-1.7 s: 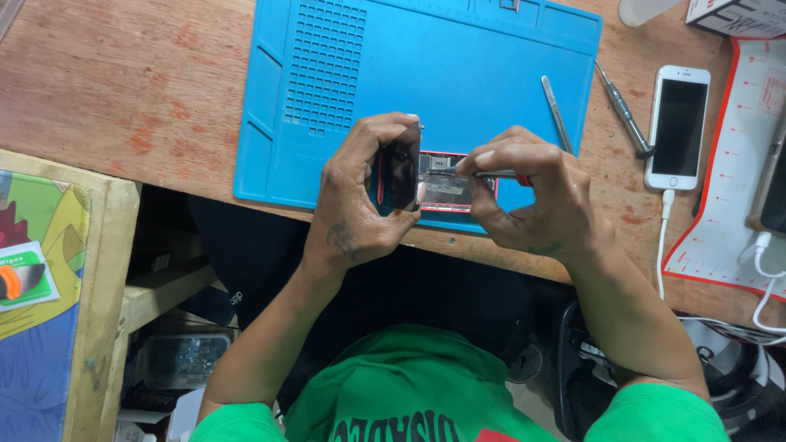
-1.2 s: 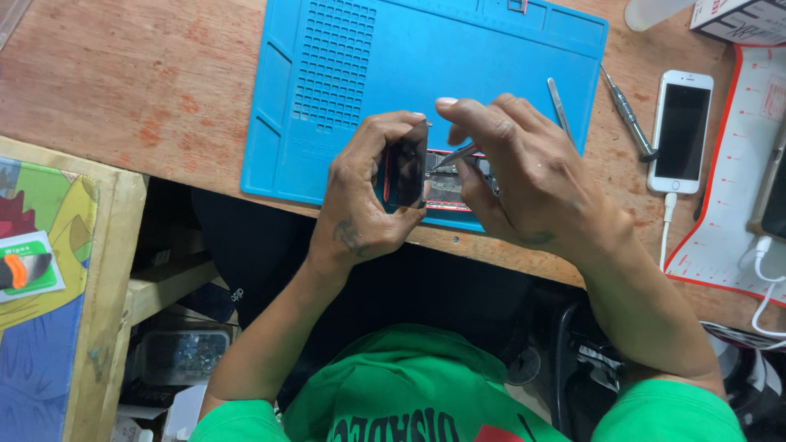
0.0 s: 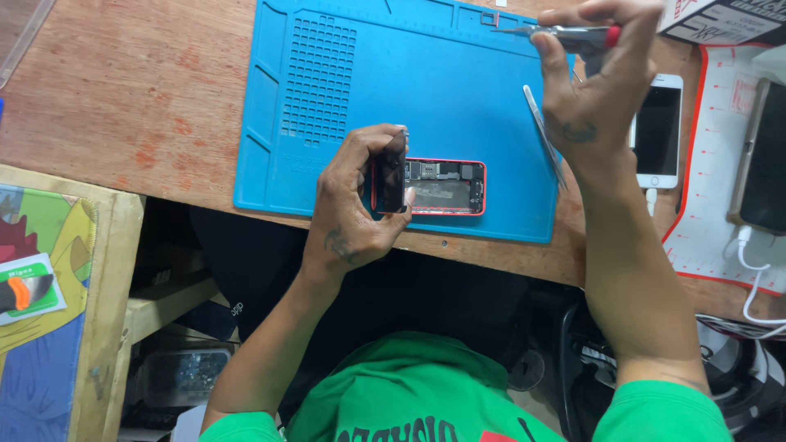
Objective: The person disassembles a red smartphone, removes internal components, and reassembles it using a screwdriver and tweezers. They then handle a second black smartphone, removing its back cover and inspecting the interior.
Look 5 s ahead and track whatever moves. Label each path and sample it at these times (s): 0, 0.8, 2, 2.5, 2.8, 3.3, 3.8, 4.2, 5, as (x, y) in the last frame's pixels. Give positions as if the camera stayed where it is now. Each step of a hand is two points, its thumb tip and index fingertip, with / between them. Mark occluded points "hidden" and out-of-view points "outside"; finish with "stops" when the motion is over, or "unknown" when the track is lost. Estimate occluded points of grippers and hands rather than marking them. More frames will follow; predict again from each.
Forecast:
red smartphone with black screen: (426, 185) (485, 227) (486, 222) (482, 223) (481, 222) (476, 221) stops
silver screwdriver with red cap: (565, 32) (596, 90) (540, 157) (531, 154) (528, 153) (530, 152) (529, 152) (530, 149) (551, 171)
left hand: (413, 195)/(401, 147) (469, 236)/(464, 196) (475, 237)/(469, 183) (472, 231)/(459, 168) (468, 231)/(465, 172) (461, 229)/(453, 168) (463, 228)/(454, 160) (464, 226)/(451, 158) (460, 234)/(456, 175)
right hand: (541, 35)/(585, 18) (578, 90)/(615, 78) (536, 155)/(561, 143) (527, 150)/(550, 140) (525, 151)/(548, 139) (527, 148)/(553, 136) (524, 146)/(550, 135) (524, 143)/(551, 132) (537, 160)/(568, 148)

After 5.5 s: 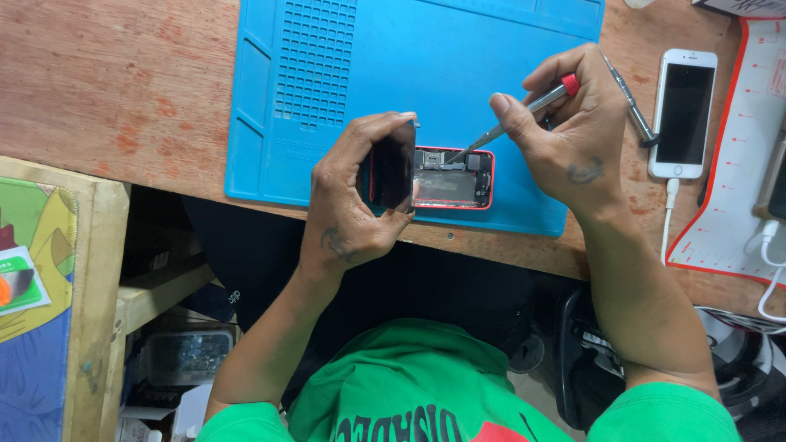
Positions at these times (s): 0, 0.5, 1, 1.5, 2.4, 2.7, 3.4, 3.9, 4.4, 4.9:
silver screwdriver with red cap: (518, 117) (555, 129) (522, 131) stops
right hand: (499, 100)/(536, 90) (541, 110)/(572, 110) (509, 114)/(541, 108) (505, 111)/(538, 101) (506, 115)/(540, 110) (507, 116)/(539, 110) (509, 117)/(543, 111) (511, 115)/(544, 110) (513, 110)/(543, 109) (510, 110)/(541, 102)

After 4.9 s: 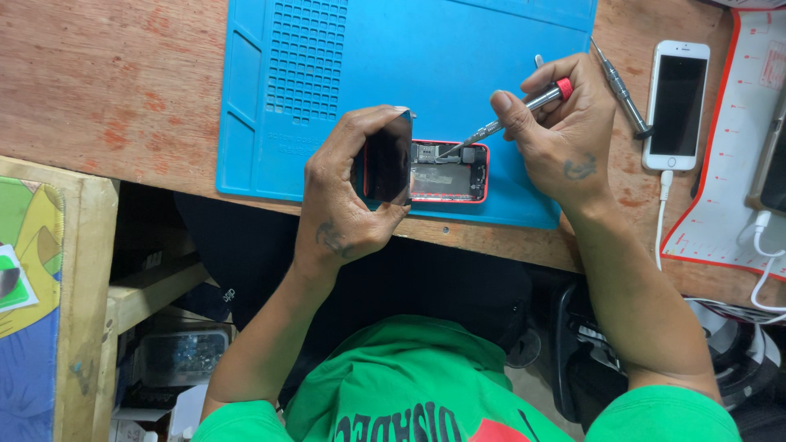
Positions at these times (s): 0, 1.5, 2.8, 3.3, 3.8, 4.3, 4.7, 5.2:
silver screwdriver with red cap: (512, 117) (518, 121) (558, 133) (573, 123) (534, 134) stops
left hand: (419, 192)/(403, 117) (420, 194)/(404, 119) (422, 201)/(407, 131) (408, 188)/(396, 137) (410, 184)/(395, 131) (429, 192)/(401, 137) stops
right hand: (499, 96)/(531, 87) (501, 105)/(537, 101) (543, 113)/(589, 104) (571, 115)/(598, 114) (522, 135)/(547, 139) (500, 147)/(524, 129) (459, 165)/(464, 152) (497, 151)/(484, 133)

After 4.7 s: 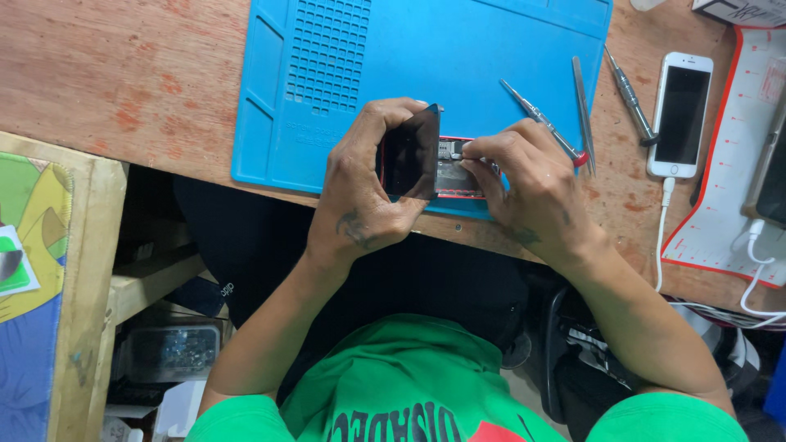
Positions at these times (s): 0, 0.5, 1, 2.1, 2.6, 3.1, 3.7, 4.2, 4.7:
silver screwdriver with red cap: (548, 126) (548, 126) (548, 126) (548, 126) (548, 126) (570, 107) (564, 109) (521, 105) (505, 110)
left hand: (433, 187)/(417, 125) (438, 192)/(419, 130) (437, 185)/(420, 128) (432, 192)/(418, 129) (436, 187)/(415, 130) (433, 183)/(413, 133) (434, 175)/(411, 127) (421, 167)/(406, 120) (404, 170)/(401, 119)
right hand: (466, 162)/(472, 149) (504, 150)/(493, 131) (481, 163)/(476, 159) (474, 173)/(467, 159) (547, 125)/(583, 102) (558, 120)/(576, 108) (551, 116)/(564, 106) (501, 111)/(508, 97) (487, 125)/(500, 106)

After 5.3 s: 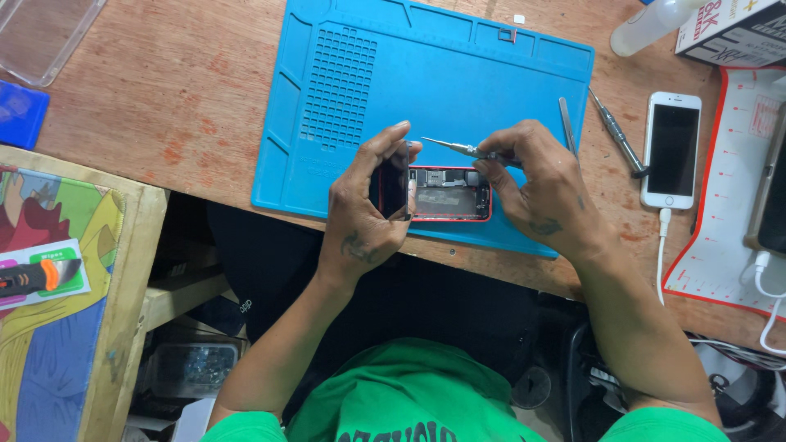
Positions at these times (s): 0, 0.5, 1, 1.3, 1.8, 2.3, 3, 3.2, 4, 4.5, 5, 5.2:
silver screwdriver with red cap: (483, 153) (487, 152) (487, 152) (486, 152) (486, 152) (486, 152) (485, 156) (485, 156) (515, 147) (574, 125) (599, 115) (595, 132)
left hand: (429, 200)/(408, 127) (434, 208)/(413, 134) (422, 196)/(417, 138) (421, 206)/(419, 141) (423, 206)/(419, 141) (423, 203)/(419, 138) (433, 209)/(424, 136) (433, 208)/(424, 137) (436, 206)/(415, 134) (431, 206)/(414, 137) stops
right hand: (479, 163)/(486, 147) (484, 164)/(492, 149) (481, 163)/(492, 149) (478, 164)/(489, 149) (479, 163)/(490, 148) (479, 163)/(490, 148) (479, 169)/(490, 152) (479, 169)/(489, 153) (503, 162)/(517, 143) (564, 133)/(581, 123) (607, 127)/(607, 120) (601, 143)/(605, 125)

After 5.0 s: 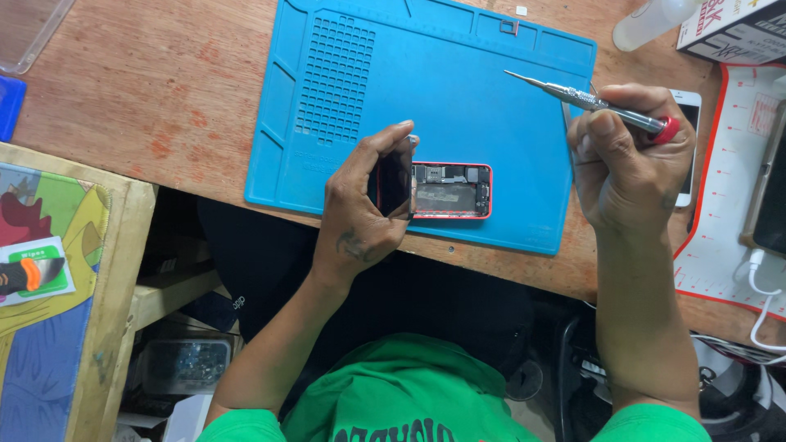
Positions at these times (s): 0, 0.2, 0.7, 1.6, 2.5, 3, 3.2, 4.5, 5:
silver screwdriver with red cap: (599, 104) (596, 121) (539, 162) (508, 168) (472, 170) (469, 169) (467, 171) (544, 36) (559, 51)
left hand: (428, 200)/(411, 129) (426, 199)/(413, 132) (430, 204)/(416, 146) (428, 206)/(416, 144) (429, 204)/(416, 145) (433, 203)/(418, 145) (433, 204)/(418, 145) (433, 203)/(422, 150) (426, 203)/(421, 153)
right hand: (607, 118)/(607, 111) (601, 134)/(605, 116) (515, 171)/(583, 125) (486, 177)/(530, 134) (461, 179)/(480, 131) (461, 177)/(469, 135) (461, 180)/(467, 143) (544, 31)/(563, 13) (558, 49)/(584, 30)

